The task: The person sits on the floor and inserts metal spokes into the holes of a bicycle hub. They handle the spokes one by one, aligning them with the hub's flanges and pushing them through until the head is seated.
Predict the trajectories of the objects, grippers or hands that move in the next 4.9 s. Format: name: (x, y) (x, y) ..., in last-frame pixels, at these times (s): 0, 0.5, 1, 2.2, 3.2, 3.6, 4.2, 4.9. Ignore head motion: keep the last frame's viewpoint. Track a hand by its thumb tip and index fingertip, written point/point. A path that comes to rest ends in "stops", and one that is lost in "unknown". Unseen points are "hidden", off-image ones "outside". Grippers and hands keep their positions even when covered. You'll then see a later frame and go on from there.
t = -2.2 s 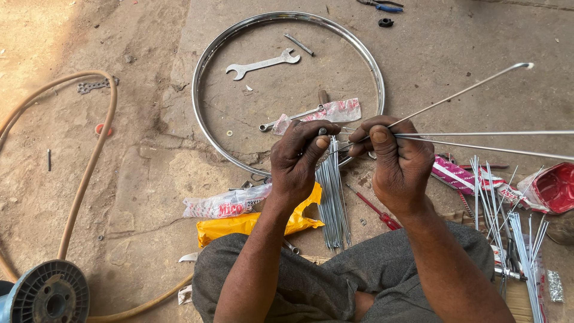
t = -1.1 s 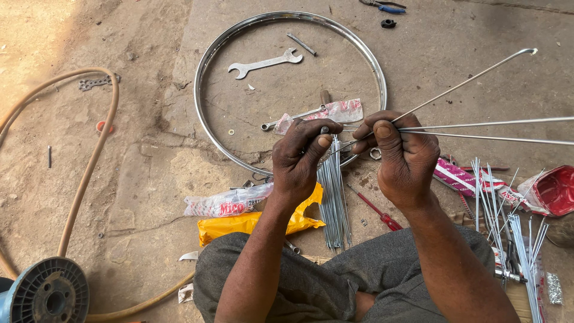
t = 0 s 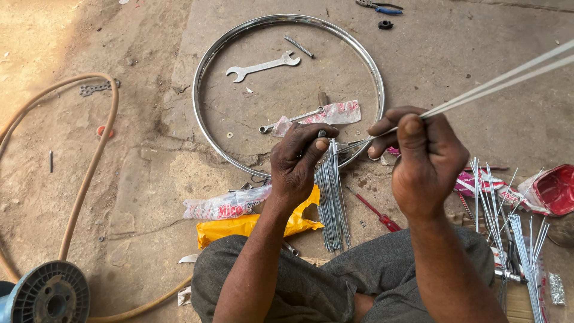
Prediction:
small bunch of metal spokes: (444, 108) (439, 113) (351, 93) (343, 90) hidden hidden hidden hidden
right hand: (411, 121)/(389, 123) (394, 130)/(380, 126) (336, 118)/(345, 122) (350, 104)/(342, 83) (328, 183)/(332, 184) (337, 185)/(337, 185) (340, 181)/(341, 184) (327, 179)/(333, 181)

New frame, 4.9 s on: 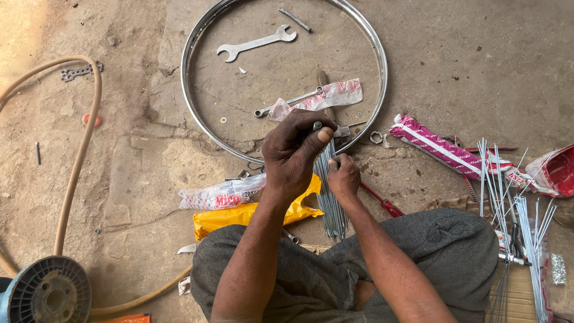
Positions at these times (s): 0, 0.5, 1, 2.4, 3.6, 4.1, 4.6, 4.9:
larger bunch of metal spokes: (335, 169) (357, 159) (346, 171) (347, 164) (350, 160) (351, 161) (352, 161) (380, 145)
right hand: (329, 160)/(335, 163) (375, 143)/(375, 131) (346, 170)/(350, 174) (344, 153)/(342, 153) (347, 153)/(345, 155) (347, 155)/(346, 156) (347, 156)/(347, 157) (378, 146)/(371, 147)

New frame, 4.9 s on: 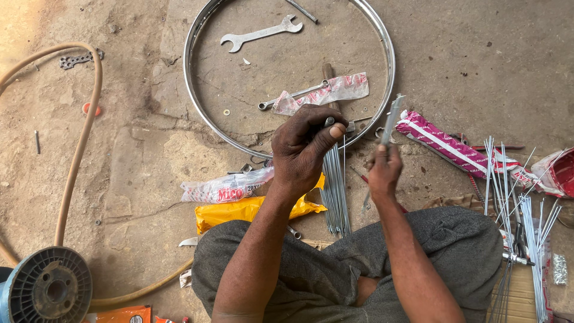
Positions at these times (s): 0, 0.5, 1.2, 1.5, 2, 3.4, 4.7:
chrome bicycle hub: (329, 128) (318, 133) (347, 126) (361, 114) (357, 113) (341, 112) (340, 113)
larger bunch of metal spokes: (384, 144) (410, 141) (545, 164) (567, 177) (518, 147) (484, 47) (522, 35)
left hand: (341, 131)/(339, 118) (333, 138)/(331, 121) (364, 132)/(365, 112) (382, 119)/(380, 102) (373, 118)/(374, 98) (351, 115)/(353, 98) (351, 114)/(351, 98)
right hand: (382, 145)/(375, 145) (395, 150)/(390, 152) (573, 173)/(541, 154) outside (533, 159)/(510, 143) (423, 58)/(415, 60) (479, 43)/(446, 47)

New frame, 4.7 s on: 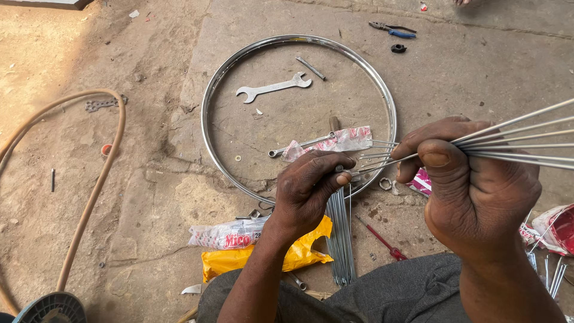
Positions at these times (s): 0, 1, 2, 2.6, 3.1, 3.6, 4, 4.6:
chrome bicycle hub: (339, 176) (338, 177) (335, 177) (327, 175) (328, 176) (329, 174) (333, 175) (321, 171)
larger bunch of metal spokes: (466, 146) (469, 161) (366, 149) (350, 146) (411, 126) (399, 118) (396, 114) (455, 128)
left hand: (348, 178)/(348, 164) (350, 181)/(349, 163) (344, 176)/(349, 159) (333, 171)/(341, 151) (336, 172)/(346, 153) (336, 172)/(346, 154) (341, 173)/(351, 156) (329, 163)/(332, 150)
right hand: (437, 150)/(417, 145) (464, 161)/(441, 151) (349, 161)/(364, 150) (349, 167)/(351, 147) (387, 139)/(382, 130) (376, 126)/(368, 118) (380, 120)/(364, 121) (441, 132)/(419, 123)

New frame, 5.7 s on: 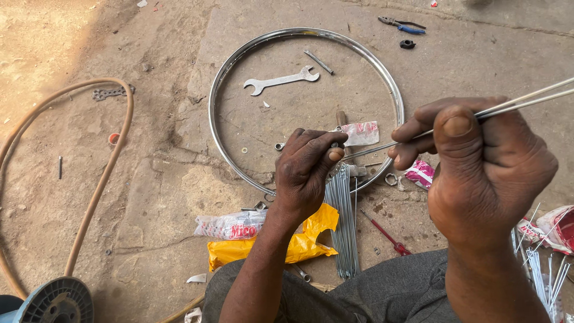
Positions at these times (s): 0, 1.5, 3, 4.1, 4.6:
chrome bicycle hub: (335, 159) (340, 165) (330, 169) (338, 171) (336, 170)
larger bunch of metal spokes: (471, 118) (434, 87) hidden hidden hidden
single metal spoke: hidden hidden (374, 207) (436, 139) (373, 142)
left hand: (342, 151)/(344, 136) (348, 157)/(353, 142) (337, 157)/(336, 152) (346, 161)/(350, 158) (342, 162)/(347, 155)
right hand: (450, 118)/(427, 124) (421, 86)/(403, 92) (376, 186)/(373, 189) (417, 146)/(419, 132) (363, 164)/(362, 143)

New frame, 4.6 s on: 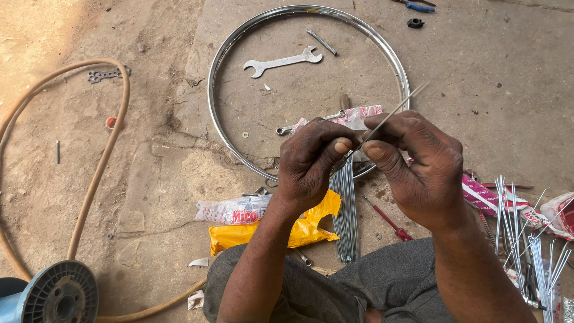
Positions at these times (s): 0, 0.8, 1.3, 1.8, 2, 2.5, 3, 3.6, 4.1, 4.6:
chrome bicycle hub: (340, 154) (330, 152) (322, 152) (312, 154) (310, 155) (300, 160) (316, 159) (381, 128) (367, 120) (368, 116)
left hand: (346, 145)/(352, 137) (339, 139)/(339, 131) (329, 135)/(327, 129) (315, 134)/(316, 128) (312, 132)/(313, 126) (275, 120)/(282, 118) (303, 126)/(304, 121) (361, 187)/(360, 126) (361, 161)/(357, 146) (370, 160)/(361, 131)
right hand: (369, 148)/(369, 124) (307, 186)/(319, 149) (306, 180)/(326, 146) (296, 183)/(310, 156) (303, 189)/(310, 162) (318, 194)/(319, 162) (322, 189)/(332, 159) (372, 173)/(368, 150) (374, 159)/(368, 126) (371, 152)/(378, 111)

